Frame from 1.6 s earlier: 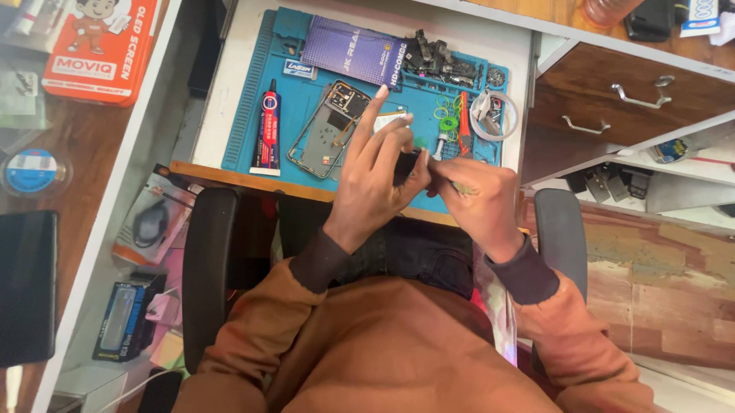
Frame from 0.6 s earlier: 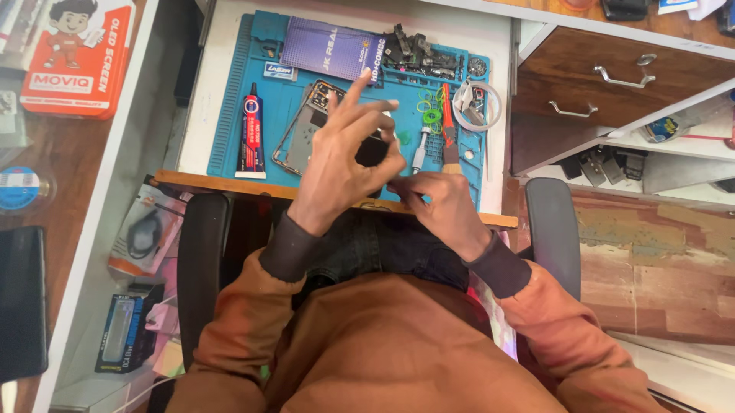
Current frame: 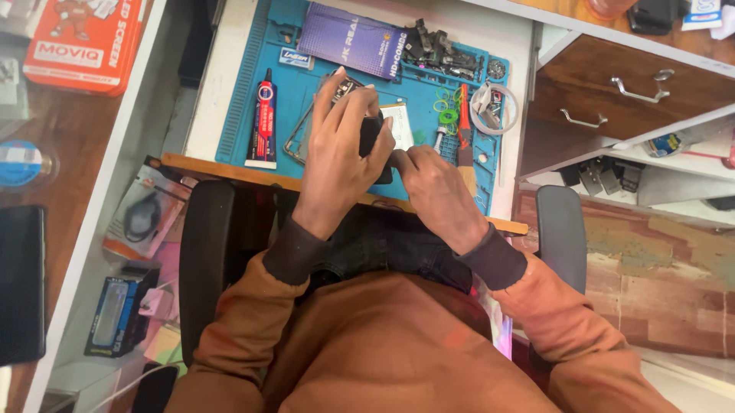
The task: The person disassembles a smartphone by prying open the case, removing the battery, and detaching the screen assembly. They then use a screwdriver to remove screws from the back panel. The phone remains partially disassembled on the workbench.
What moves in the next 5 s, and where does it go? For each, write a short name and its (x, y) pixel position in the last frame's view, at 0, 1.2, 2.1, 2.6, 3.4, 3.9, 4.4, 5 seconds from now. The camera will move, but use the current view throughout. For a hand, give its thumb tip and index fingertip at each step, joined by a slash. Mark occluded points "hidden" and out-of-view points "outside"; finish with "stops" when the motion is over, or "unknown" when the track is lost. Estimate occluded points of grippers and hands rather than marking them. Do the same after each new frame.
gray phone midframe: (380, 143) (370, 151) (399, 114) (405, 105) (411, 107) (426, 99) (413, 107) (435, 139)
phone screen with yellow backing: (369, 135) (347, 149) (380, 119) (368, 118) (356, 117) (385, 88) (363, 104) (394, 155)
left hand: (383, 123)/(373, 97) (356, 137)/(352, 121) (402, 175)/(347, 80) (388, 186)/(381, 114) (355, 173)/(352, 103) (383, 148)/(395, 116) (366, 116)/(336, 102) (412, 116)/(400, 113)
right hand: (412, 175)/(398, 160) (382, 173)/(374, 145) (410, 162)/(410, 141) (428, 149)/(431, 131) (438, 138)/(430, 139) (433, 139)/(436, 138) (423, 151)/(424, 132) (426, 134)/(434, 123)

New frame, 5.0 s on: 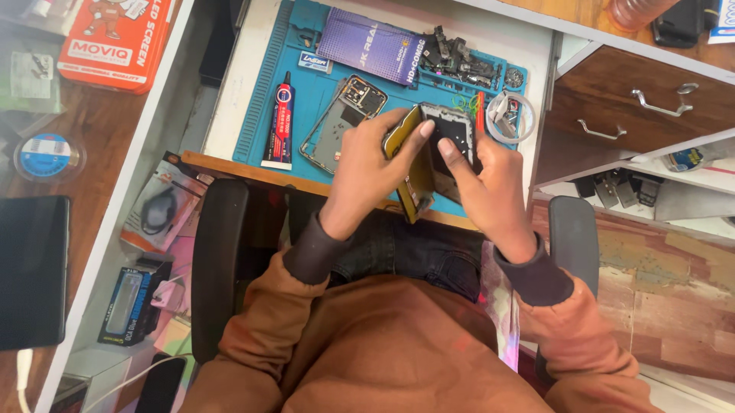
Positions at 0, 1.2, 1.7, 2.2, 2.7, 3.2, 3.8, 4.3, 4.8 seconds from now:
gray phone midframe: (450, 149) (466, 193) (457, 202) (461, 177) (467, 163) (471, 165) (459, 163) (445, 168) (428, 162)
phone screen with yellow backing: (409, 163) (404, 204) (409, 208) (411, 182) (403, 169) (403, 172) (398, 170) (382, 173) (373, 172)
left hand: (428, 126)/(416, 122) (406, 144)/(416, 142) (409, 146)/(424, 146) (414, 123)/(427, 124) (411, 117)/(423, 120) (416, 116)/(431, 119) (374, 99)/(411, 111) (336, 116)/(378, 102) (314, 112)/(353, 118)
right hand: (441, 144)/(450, 133) (465, 152)/(446, 149) (458, 149)/(433, 150) (456, 134)/(429, 136) (476, 141)/(460, 132) (486, 143)/(470, 132) (476, 144)/(454, 132) (469, 143)/(443, 149) (488, 144)/(471, 146)

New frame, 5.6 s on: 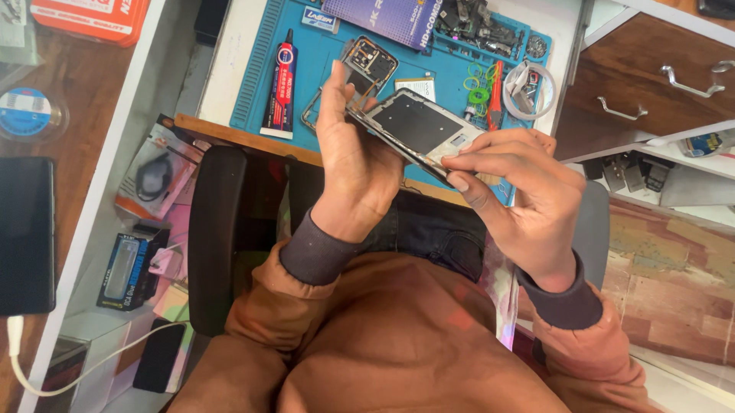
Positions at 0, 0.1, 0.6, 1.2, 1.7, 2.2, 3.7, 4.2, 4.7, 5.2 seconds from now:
gray phone midframe: (424, 130) (421, 129) (420, 129) (416, 125) (419, 122) (412, 117) (425, 109) (421, 122) (393, 94) (408, 80)
phone screen with yellow backing: (400, 148) (401, 148) (400, 147) (393, 142) (398, 144) (389, 140) (398, 149) (404, 150) (402, 159) (441, 156)
left hand: (331, 73)/(361, 76) (330, 72)/(369, 65) (334, 71)/(364, 54) (330, 73)/(362, 64) (337, 74)/(360, 73) (331, 65)/(359, 60) (352, 89)/(375, 93) (369, 82)/(396, 87) (395, 85)/(324, 48) (361, 116)/(396, 61)
right hand: (446, 175)/(456, 154) (448, 173)/(456, 154) (451, 162)/(456, 156) (446, 167)/(448, 160) (450, 161)/(453, 151) (439, 172)/(439, 156) (432, 181)/(469, 148) (439, 190)/(457, 179) (425, 195)/(452, 146) (441, 204)/(438, 193)

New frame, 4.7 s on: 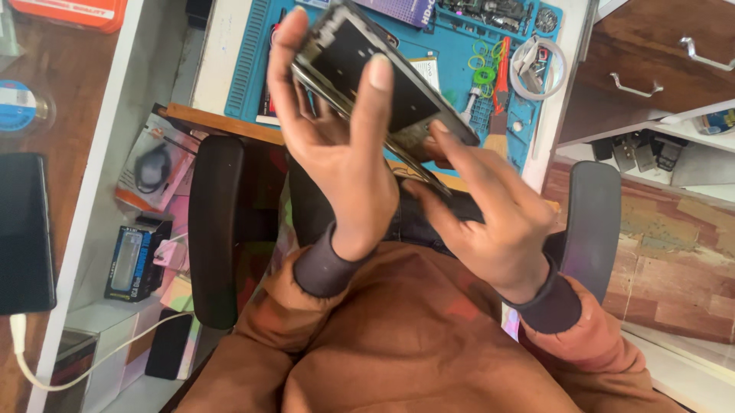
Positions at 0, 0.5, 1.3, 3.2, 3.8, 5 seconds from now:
gray phone midframe: (385, 80) (400, 65) (375, 127) (305, 120) (328, 126) (357, 100)
phone screen with yellow backing: (396, 149) (439, 145) (448, 189) (719, 163) hidden hidden
left hand: (386, 70)/(310, 33) (350, 105)/(388, 45) (386, 157)/(390, 126) (208, 78)/(272, 44) (269, 57)/(327, 57) (315, 154)/(281, 60)
right hand: (422, 186)/(448, 134) (439, 195)/(436, 183) (420, 209)/(427, 186) (671, 183)/(713, 198) (633, 238)/(625, 244) (404, 66)/(385, 61)

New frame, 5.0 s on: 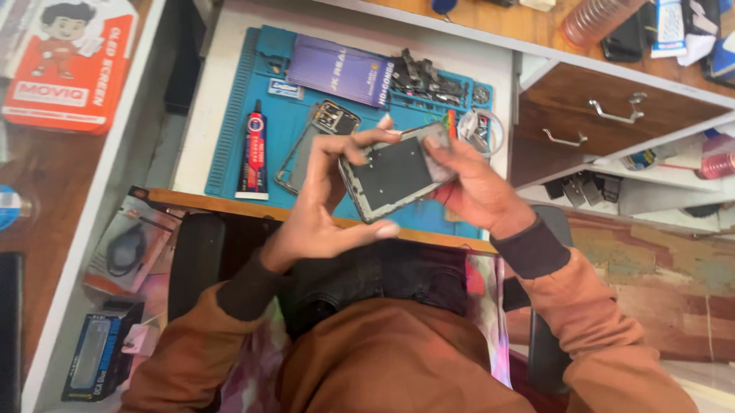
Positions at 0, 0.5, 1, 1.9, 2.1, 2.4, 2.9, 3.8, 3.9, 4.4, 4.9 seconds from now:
gray phone midframe: (399, 172) (376, 151) (359, 158) (342, 149) (344, 148) (345, 150) (338, 145) (350, 152) (351, 153) (361, 156) (374, 164)
blue electric screwdriver tool: (444, 5) (465, 10) (483, 14) (417, 295) (418, 295) (420, 295) (425, 286) (430, 280) (430, 280) (434, 275) (440, 269)
left hand: (375, 223)/(349, 144) (352, 131)/(410, 125) (333, 117)/(385, 95) (308, 125)/(348, 89) (309, 130)/(333, 87) (313, 136)/(331, 89) (307, 127)/(333, 88) (320, 127)/(364, 101) (322, 127)/(365, 103) (333, 129)/(379, 109) (347, 135)/(388, 115)

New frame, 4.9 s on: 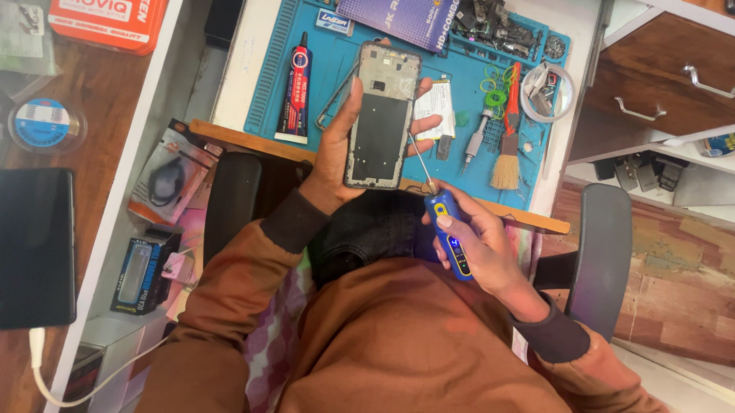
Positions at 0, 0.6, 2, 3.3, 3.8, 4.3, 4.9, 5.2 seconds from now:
gray phone midframe: (382, 117) (386, 119) (392, 127) (399, 137) (395, 137) (400, 141) (408, 149) (402, 146)
blue electric screwdriver tool: (451, 234) (456, 231) (465, 228) (468, 218) (470, 224) (477, 218) (486, 212) (481, 218)
left hand: (350, 83)/(400, 59) (357, 85)/(415, 74) (402, 135)/(405, 50) (399, 156)/(414, 60) (393, 156)/(408, 61) (395, 163)/(418, 65) (405, 167)/(429, 77) (405, 160)/(422, 74)
right hand: (442, 219)/(434, 182) (446, 218)/(439, 177) (452, 216)/(446, 181) (457, 208)/(455, 171) (458, 213)/(453, 181) (466, 207)/(463, 172) (475, 201)/(476, 165) (468, 207)/(466, 172)

